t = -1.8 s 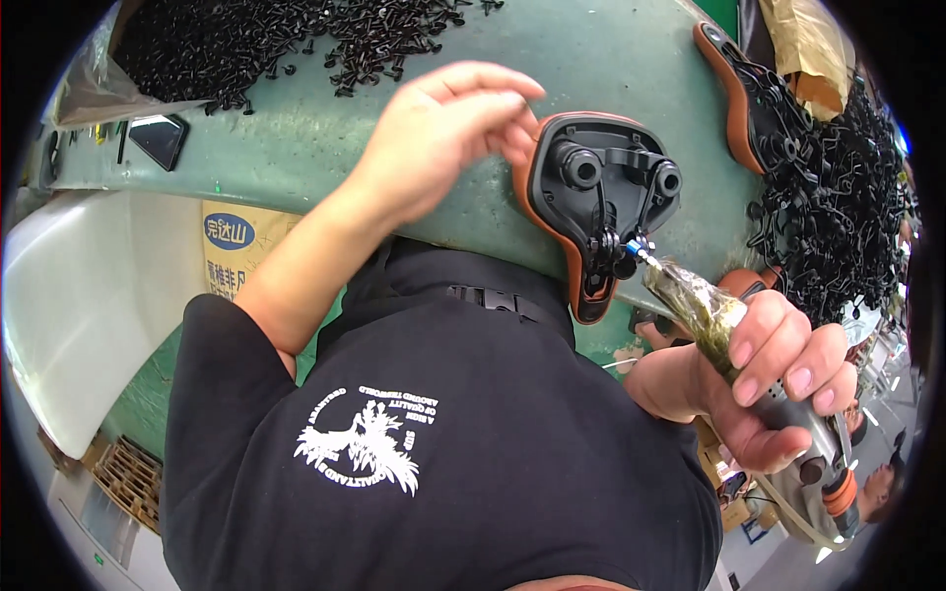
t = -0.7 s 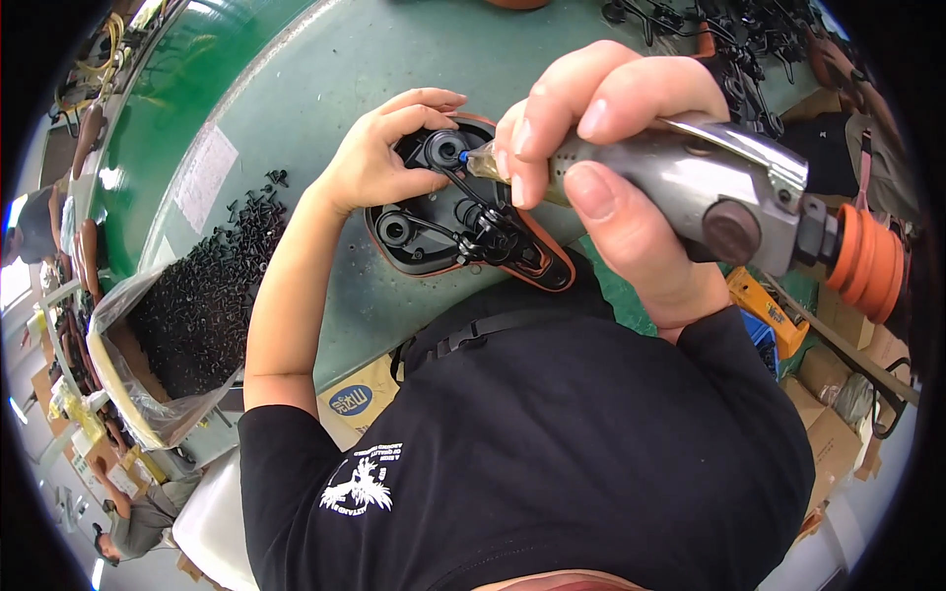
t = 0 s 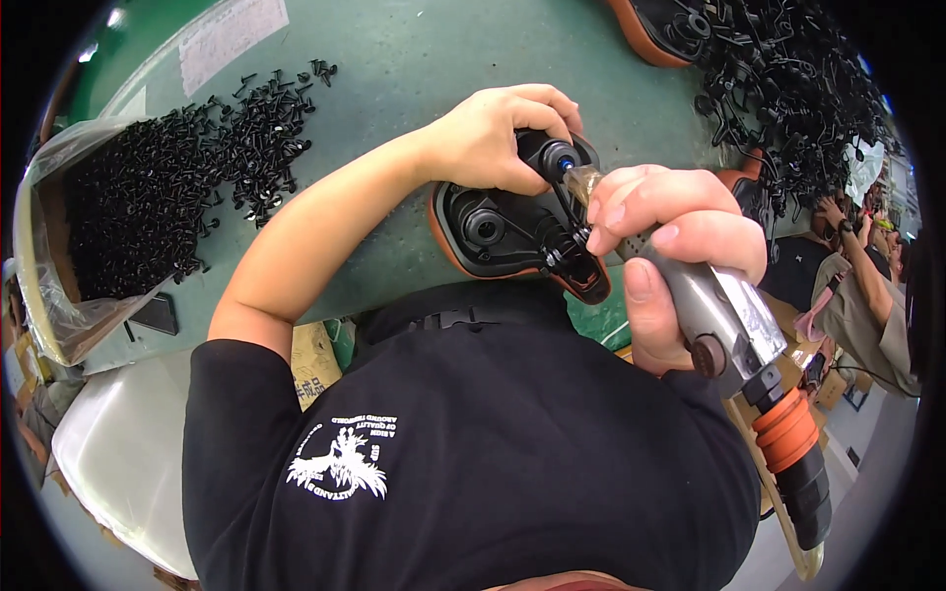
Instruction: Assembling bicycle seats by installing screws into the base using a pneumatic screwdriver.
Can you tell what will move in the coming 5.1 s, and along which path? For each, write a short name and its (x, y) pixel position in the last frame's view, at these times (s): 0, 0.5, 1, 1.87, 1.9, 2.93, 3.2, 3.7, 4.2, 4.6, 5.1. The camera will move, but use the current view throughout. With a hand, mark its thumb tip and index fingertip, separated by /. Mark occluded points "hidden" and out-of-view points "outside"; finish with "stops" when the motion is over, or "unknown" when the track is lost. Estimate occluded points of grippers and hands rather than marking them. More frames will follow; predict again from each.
pneumatic screwdriver: (707, 307) (698, 212) (676, 28) (706, 227) (727, 242) (718, 349) (628, 292) (515, 277) (520, 229) (721, 307) (791, 383)
brown and black bicycle seat: (517, 222) (519, 215) outside hidden hidden hidden hidden hidden hidden hidden hidden
brown and black bicycle seat: (661, 27) (661, 27) outside (500, 163) (500, 163) (499, 164) (494, 163) (507, 162) (503, 168) stops
left hand: (532, 183)/(561, 153) (532, 177)/(556, 141) (268, 6)/outside (347, 139)/(341, 117) (352, 161)/(345, 134) (457, 164)/(435, 96) (456, 154)/(432, 110) (468, 157)/(450, 112) (469, 169)/(445, 129) (327, 88)/(316, 83) (530, 254)/(560, 227)
right hand: (610, 255)/(666, 229) (594, 168)/(625, 133) (641, 3)/(648, 6) (629, 251)/(641, 216) (658, 252)/(675, 210) (658, 333)/(730, 308) (555, 249)/(589, 193) (479, 250)/(496, 206) (450, 207)/(426, 138) (671, 296)/(731, 243) (763, 427)/(821, 400)

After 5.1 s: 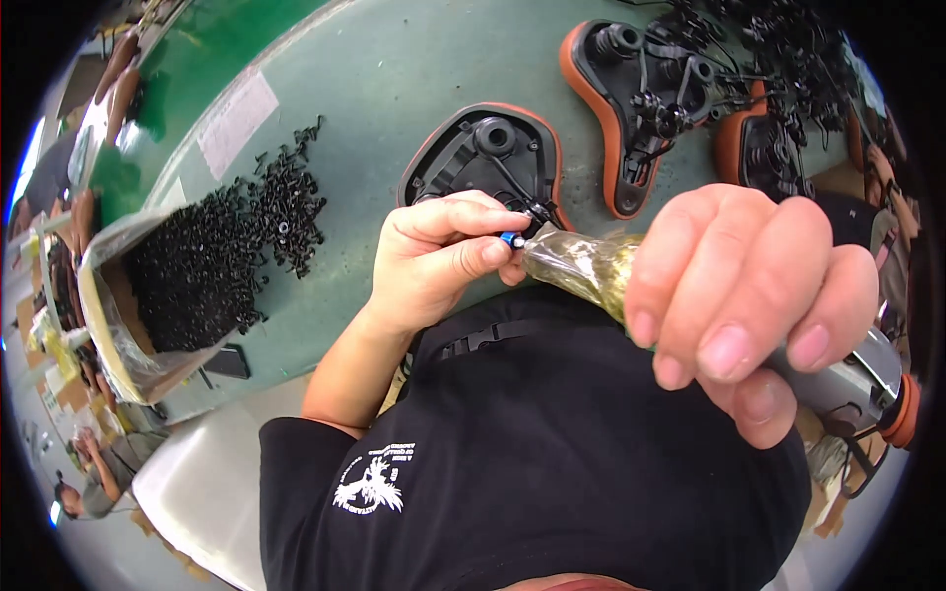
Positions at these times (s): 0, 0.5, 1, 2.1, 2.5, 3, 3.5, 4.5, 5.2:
pneumatic screwdriver: (769, 332) (802, 290) (643, 186) (699, 180) (586, 223) (765, 295) (721, 352) (477, 247) (550, 283)
brown and black bicycle seat: (485, 174) (498, 193) (494, 208) (196, 39) (196, 39) hidden hidden hidden hidden
brown and black bicycle seat: (636, 100) (636, 100) (636, 100) (641, 102) (518, 145) (481, 172) (481, 172) (496, 175) (507, 206)
left hand: (493, 253)/(514, 221) (478, 149)/(474, 82) (495, 169)/(490, 134) (275, 101)/(265, 92) (318, 131)/(311, 131) (408, 206)/(400, 178) (461, 245)/(491, 247) (471, 162)/(438, 132) (467, 237)/(446, 196)
right hand: (745, 402)/(816, 351) (728, 282)/(812, 240) (537, 162)/(537, 118) (655, 186)/(663, 175) (554, 264)/(554, 243) (736, 346)/(765, 247) (660, 380)/(714, 310) (431, 220)/(423, 182) (525, 302)/(494, 232)

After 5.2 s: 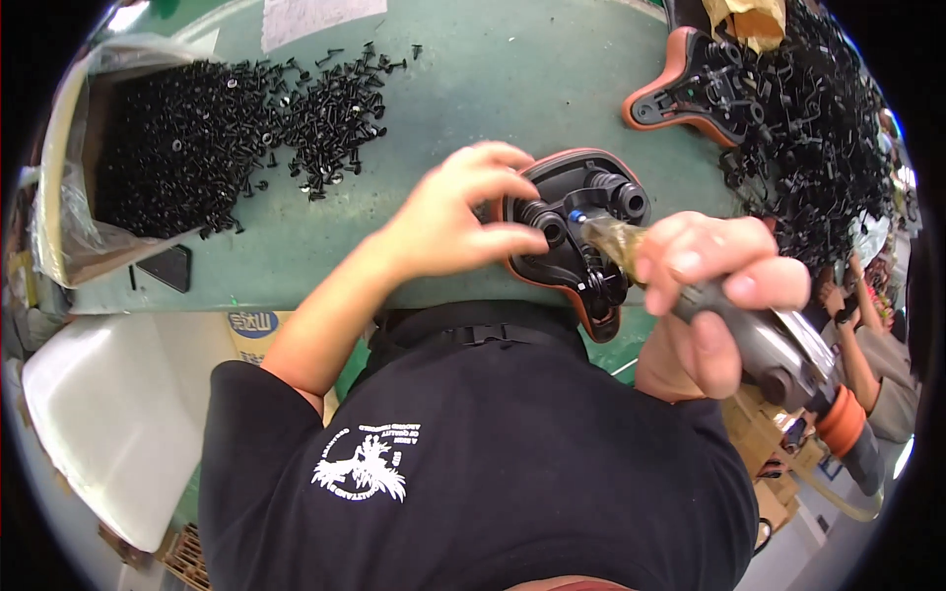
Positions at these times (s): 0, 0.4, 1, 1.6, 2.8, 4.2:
pneumatic screwdriver: (754, 332) (766, 462) (789, 414) (805, 382) (759, 281) (796, 393)
brown and black bicycle seat: (573, 229) (581, 220) (581, 220) (589, 238) (578, 248) outside
left hand: (524, 239)/(529, 194) (421, 46)/(403, 42) (610, 306)/(635, 290) (581, 194)/(624, 149) (591, 213)/(610, 178) (528, 236)/(550, 231)
right hand: (700, 334)/(745, 290) (811, 535)/(819, 559) (763, 458)/(805, 431) (773, 370)/(822, 355) (697, 235)/(741, 197) (772, 401)/(803, 363)

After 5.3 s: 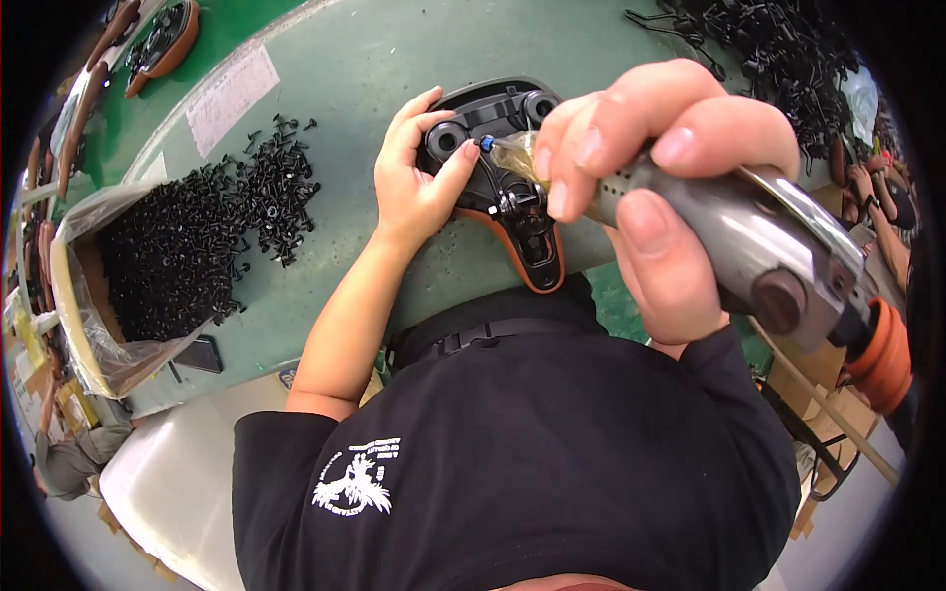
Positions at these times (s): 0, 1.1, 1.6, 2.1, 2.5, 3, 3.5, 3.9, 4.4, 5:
pneumatic screwdriver: (732, 244) (498, 152) (746, 336) (805, 337) (799, 339) (682, 208) (635, 158) (726, 155) (628, 38) (582, 209)
brown and black bicycle seat: (500, 163) (510, 173) (502, 177) (502, 177) (502, 177) (501, 209) (501, 210) (258, 71) outside outside
brown and black bicycle seat: hidden hidden hidden hidden hidden hidden (625, 18) (625, 18) (604, 11) (503, 183)
left hand: (472, 149)/(449, 113) (480, 153)/(445, 126) (313, 123)/(306, 116) (533, 246)/(561, 232) (555, 226)/(573, 195) (507, 170)/(517, 129) (510, 173)/(514, 128) (212, 67)/(194, 59) (309, 177)/(299, 169) (318, 174)/(316, 176)
right hand: (639, 238)/(691, 163) (411, 164)/(396, 122) (689, 354)/(732, 306) (784, 405)/(833, 342) (754, 393)/(814, 357) (576, 176)/(603, 137) (534, 141)/(538, 105) (657, 141)/(671, 114) (579, 23)/(591, 28) (570, 247)/(564, 228)

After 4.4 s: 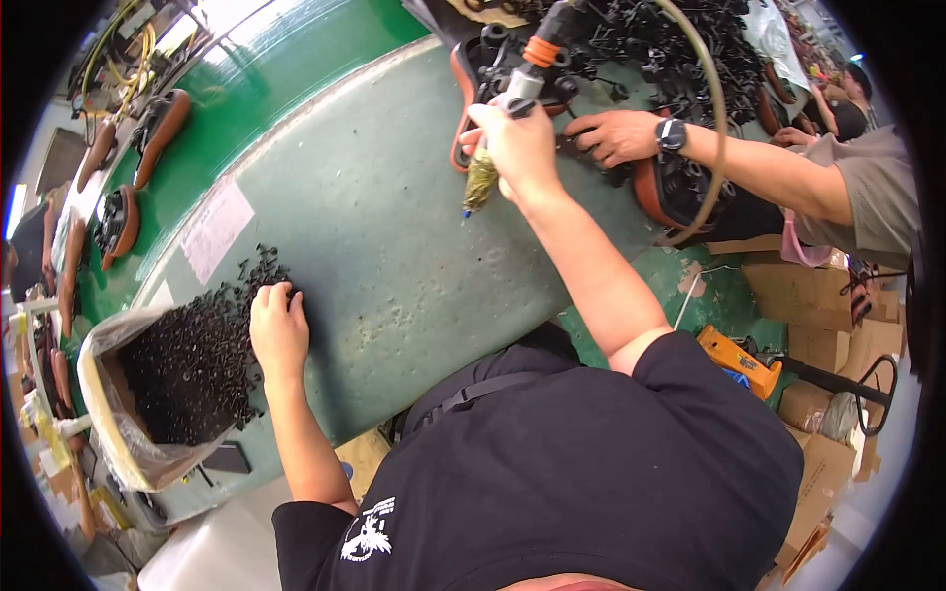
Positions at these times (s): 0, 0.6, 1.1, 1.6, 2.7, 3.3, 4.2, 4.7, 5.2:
pneumatic screwdriver: (514, 103) (514, 272) (604, 370) (573, 367) (403, 355) (379, 327) (612, 302) (653, 303) (623, 248)
brown and black bicycle seat: (485, 89) (438, 271) (426, 269) (426, 269) (433, 275) (434, 285) (443, 274) (443, 274) (455, 288)
left hand: (295, 295)/(285, 289) (300, 293)/(298, 294) (435, 360)/(440, 342) (416, 334)/(390, 300) (417, 286)/(382, 264) (415, 285)/(380, 266) (345, 292)/(338, 291) (452, 316)/(471, 310) (440, 256)/(445, 210)
right hand: (470, 107)/(482, 108) (512, 308)/(504, 292) (600, 427)/(608, 371) (537, 412)/(548, 372) (391, 351)/(387, 316) (353, 326)/(329, 301) (614, 347)/(619, 300) (628, 353)/(655, 285) (558, 263)/(572, 206)

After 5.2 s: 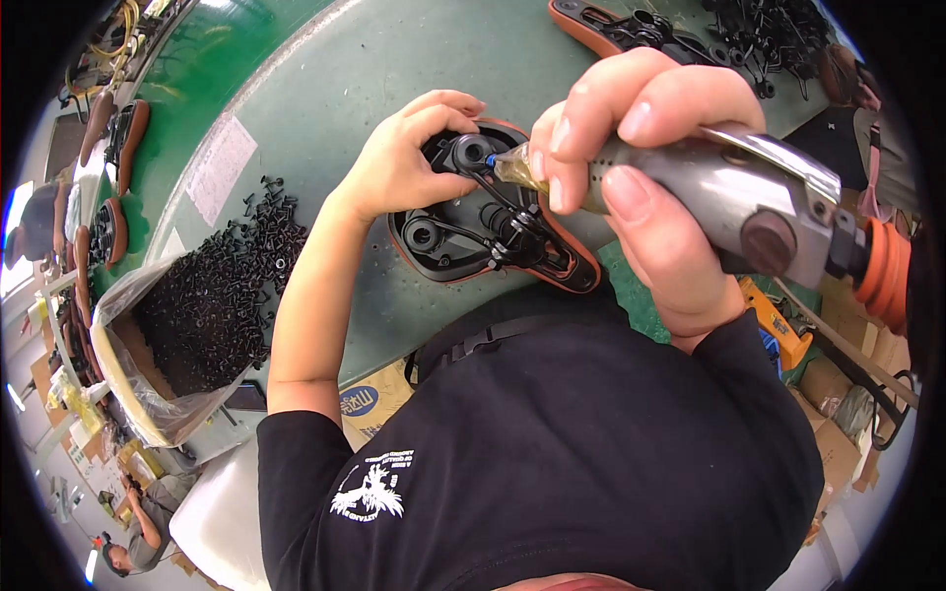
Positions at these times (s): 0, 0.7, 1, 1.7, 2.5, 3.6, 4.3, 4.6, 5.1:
pneumatic screwdriver: (717, 199) (555, 135) (675, 162) (562, 94) (667, 293) (486, 240) (366, 270) (362, 218) (433, 290)
brown and black bicycle seat: (480, 214) (472, 223) (407, 183) (126, 108) hidden hidden hidden hidden hidden
brown and black bicycle seat: (628, 35) (628, 35) (628, 35) (501, 53) (433, 186) (463, 176) (460, 190) (460, 189) (455, 211)
left hand: (465, 177)/(469, 125) (488, 179)/(471, 144) (396, 151)/(380, 118) (306, 222)/(298, 224) (432, 257)/(451, 235) (426, 177)/(379, 134) (421, 176)/(382, 154) (427, 176)/(386, 154) (431, 236)/(394, 219)
right hand: (617, 204)/(647, 124) (462, 154)/(458, 130) (599, 145)/(605, 80) (537, 129)/(534, 114) (683, 339)/(706, 257) (442, 221)/(378, 135) (367, 241)/(312, 219) (342, 206)/(338, 177) (470, 295)/(368, 241)

